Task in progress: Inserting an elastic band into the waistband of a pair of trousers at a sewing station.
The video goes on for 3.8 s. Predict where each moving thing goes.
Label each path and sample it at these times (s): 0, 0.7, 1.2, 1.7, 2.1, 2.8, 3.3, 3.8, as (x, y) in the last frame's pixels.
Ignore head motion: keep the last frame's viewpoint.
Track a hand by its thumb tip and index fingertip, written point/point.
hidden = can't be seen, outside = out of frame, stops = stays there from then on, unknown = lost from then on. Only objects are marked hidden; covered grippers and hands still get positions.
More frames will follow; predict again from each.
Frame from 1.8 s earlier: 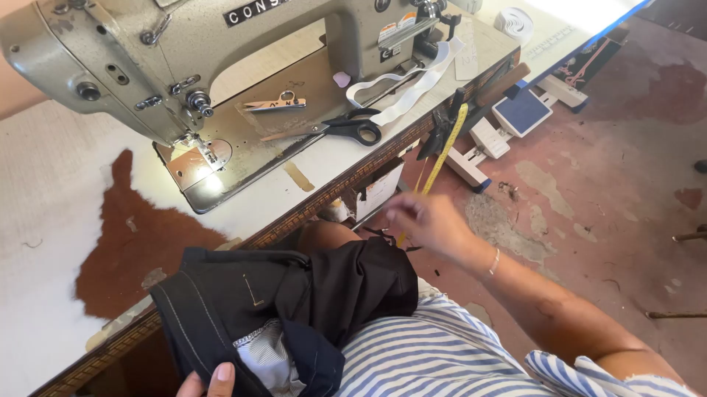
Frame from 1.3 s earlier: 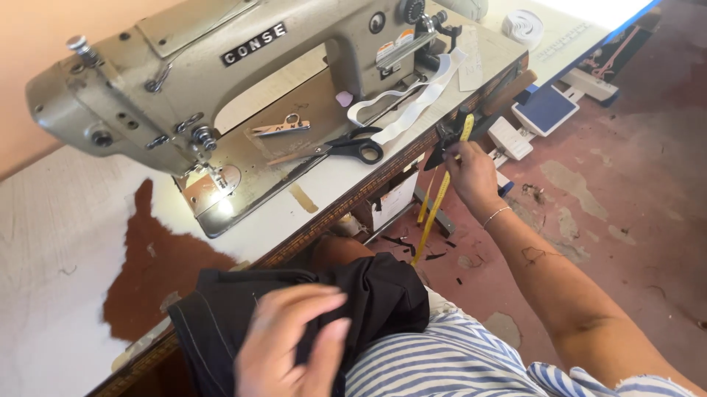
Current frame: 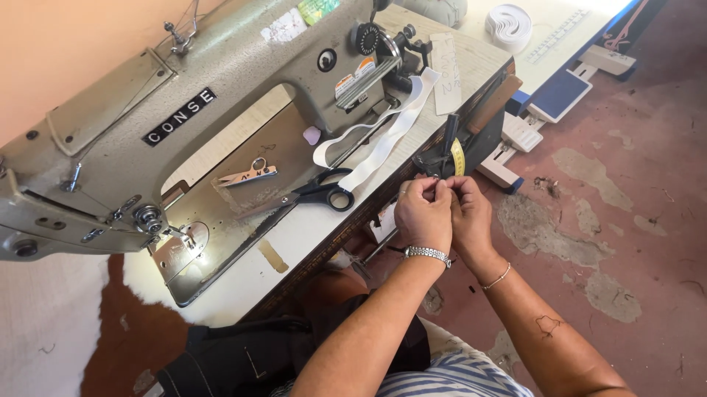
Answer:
white elastic strip: (393, 137) (393, 137) (386, 125) (262, 197) (287, 359) (278, 323) outside outside
metal safety pin: (441, 181) (474, 226) (422, 202) (400, 156) (268, 297) (271, 323) outside outside
left hand: (443, 186)/(437, 183) (425, 209)/(421, 197) (338, 156)/(340, 152) (178, 194)/(126, 177) (209, 352)/(196, 338) outside outside outside
right hand: (447, 189)/(444, 186) (475, 233)/(473, 228) (423, 208)/(421, 205) (399, 171)/(402, 164) (270, 338)/(269, 330) (260, 361)/(266, 349) outside outside

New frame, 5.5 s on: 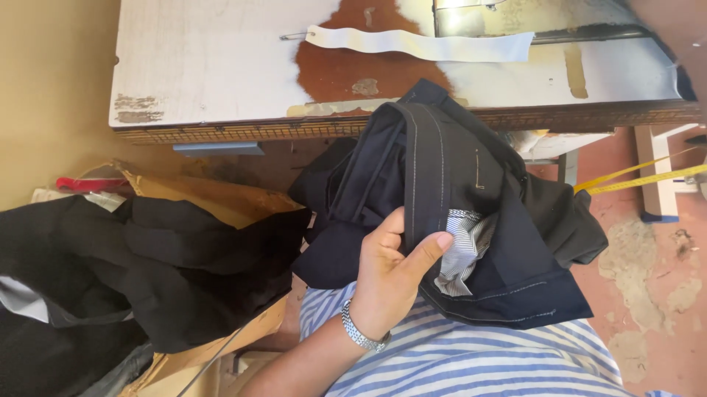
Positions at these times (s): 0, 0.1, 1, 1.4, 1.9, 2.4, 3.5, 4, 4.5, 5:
dark navy trousers: (447, 204) (441, 209) (402, 215) (401, 214) (399, 214) (410, 212) stops
small metal thread snips: hidden hidden (482, 212) (470, 216) (458, 221) (462, 224) (466, 226) (453, 227) (457, 224) (462, 223)
left hand: (448, 237)/(442, 220) (447, 237)/(441, 222) (431, 231)/(436, 228) (430, 231)/(434, 232) (437, 234)/(442, 223) (447, 238)/(442, 242) (426, 241)/(437, 237) (429, 240)/(433, 247) (430, 239)/(432, 249) (435, 238)/(435, 244)

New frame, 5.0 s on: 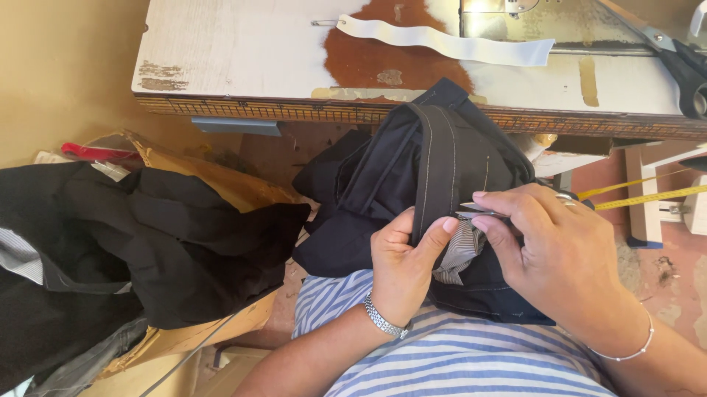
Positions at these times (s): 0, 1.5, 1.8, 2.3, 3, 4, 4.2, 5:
dark navy trousers: (431, 193) (436, 195) (437, 197) (439, 198) (441, 188) (434, 191) (435, 187) (450, 196)
small metal thread snips: (478, 210) (477, 213) (474, 216) (463, 214) (464, 209) (459, 205) (464, 202) (577, 0)
left hand: (453, 221)/(451, 228) (453, 222)/(450, 225) (454, 223)/(450, 221) (451, 223)/(447, 226) (447, 222)/(446, 220) (444, 220)/(446, 221) (442, 219)/(443, 218) (435, 214)/(436, 229)
right hand: (480, 212)/(488, 201) (474, 220)/(477, 200) (474, 219)/(469, 201) (469, 215)/(462, 198) (462, 217)/(453, 198) (469, 199)/(451, 196) (461, 212)/(450, 190) (621, 18)/outside

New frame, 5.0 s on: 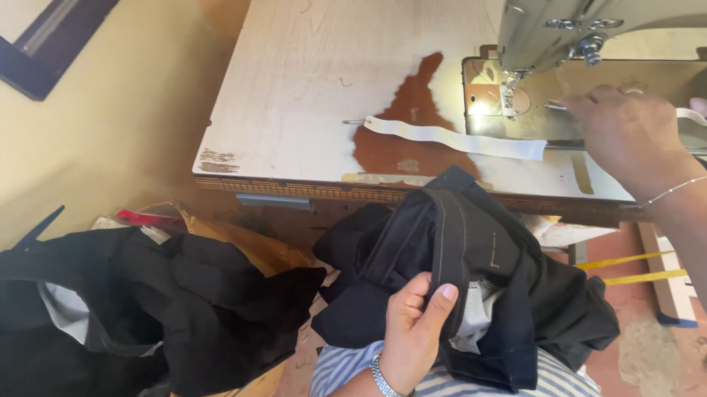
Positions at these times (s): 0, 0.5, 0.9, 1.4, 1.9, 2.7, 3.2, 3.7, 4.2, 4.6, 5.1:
white elastic strip: (455, 139) (494, 147) (450, 124) (557, 289) (552, 280) (571, 284) (578, 283) (594, 299) (601, 301) (591, 296) (595, 301)
metal safety pin: (355, 121) (356, 123) (428, 106) (489, 293) (480, 296) hidden hidden hidden hidden hidden hidden
small metal thread snips: (561, 106) (588, 128) stops
left hand: (451, 287)/(453, 300) (451, 291)/(450, 304) (444, 284)/(446, 300) (453, 291)/(466, 292) (460, 297)/(454, 322) (469, 304)/(460, 319) (467, 304)/(465, 320) (467, 305)/(468, 309) (477, 317)/(475, 308) (476, 318)/(473, 314) (478, 307)/(469, 285)
right hand: (600, 121)/(574, 106) (369, 134)/(374, 106) (448, 108)/(446, 121) (507, 303)/(503, 306) (498, 296)/(488, 296) (488, 307)/(490, 296) (490, 304)/(490, 295) (488, 314)/(490, 296) (497, 305)/(497, 308) (488, 317)/(484, 308) (457, 385)/(489, 292)

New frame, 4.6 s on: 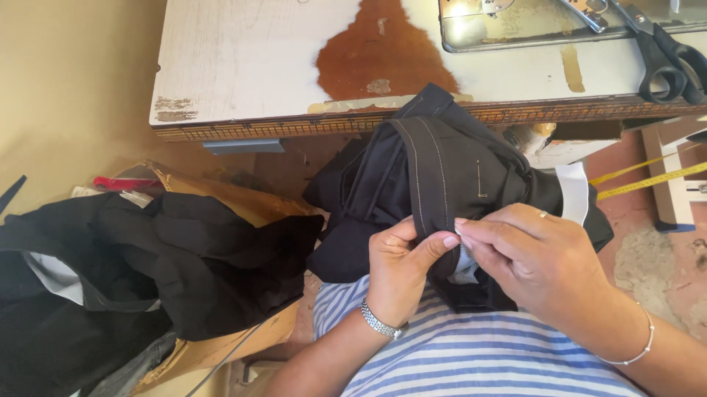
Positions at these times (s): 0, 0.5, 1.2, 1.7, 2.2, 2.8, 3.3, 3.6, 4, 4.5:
dark navy trousers: (440, 196) (446, 192) (512, 198) (505, 193) (500, 189) (490, 192) (495, 193) (484, 192) stops
white elastic strip: (573, 193) (578, 199) hidden hidden hidden hidden (606, 164) (578, 168) (574, 166) (554, 174)
left hand: (458, 236)/(455, 232) (458, 223)/(450, 203) (521, 204)/(508, 170) (535, 207)/(523, 198) (536, 199)/(523, 209) (516, 196)/(509, 200) (531, 212)/(521, 212) (521, 216)/(511, 209) (521, 218)/(506, 219) (499, 208)/(481, 226)
right hand: (469, 232)/(463, 223) (442, 301)/(469, 207) (590, 195)/(566, 180) (573, 194)/(562, 179) (567, 202)/(561, 184) (564, 211)/(548, 196) (557, 222)/(561, 206) (569, 215)/(572, 202) (600, 195)/(577, 213) (580, 217)/(544, 208)

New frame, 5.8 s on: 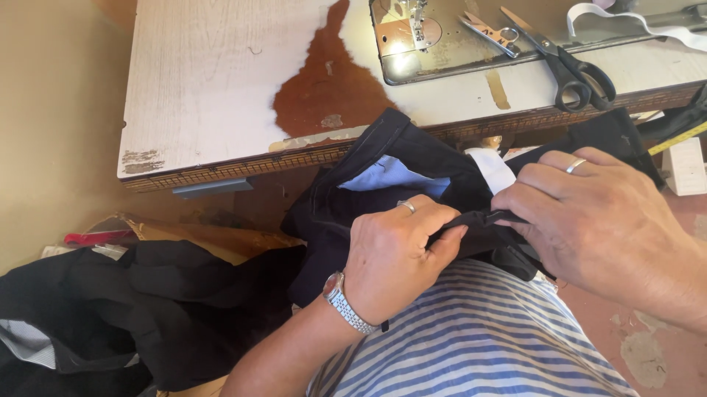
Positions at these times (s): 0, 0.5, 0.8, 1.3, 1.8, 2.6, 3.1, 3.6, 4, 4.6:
dark navy trousers: (436, 201) (442, 200) (444, 204) (447, 216) (438, 220) (431, 221) (434, 215) (433, 220) (431, 226) (428, 227)
white elastic strip: (494, 171) (475, 182) (477, 190) (484, 202) (483, 205) (480, 203) (481, 195) (473, 204) (492, 196) (496, 232)
left hand: (460, 226)/(453, 221) (433, 220)/(424, 231) (434, 229)/(434, 238) (451, 253)/(440, 258) (458, 256)/(447, 262) (459, 262)/(447, 264) (448, 249)/(446, 257) (444, 261)/(435, 270) (463, 300)/(465, 305) (444, 299)/(450, 303)
right hand: (506, 202)/(508, 208) (514, 215)/(500, 204) (526, 226)/(512, 219) (507, 271)/(504, 262) (502, 272)/(506, 274) (506, 259)/(507, 253) (480, 297)/(493, 247) (499, 309)/(485, 254) (502, 267)/(495, 266) (501, 283)/(483, 271)

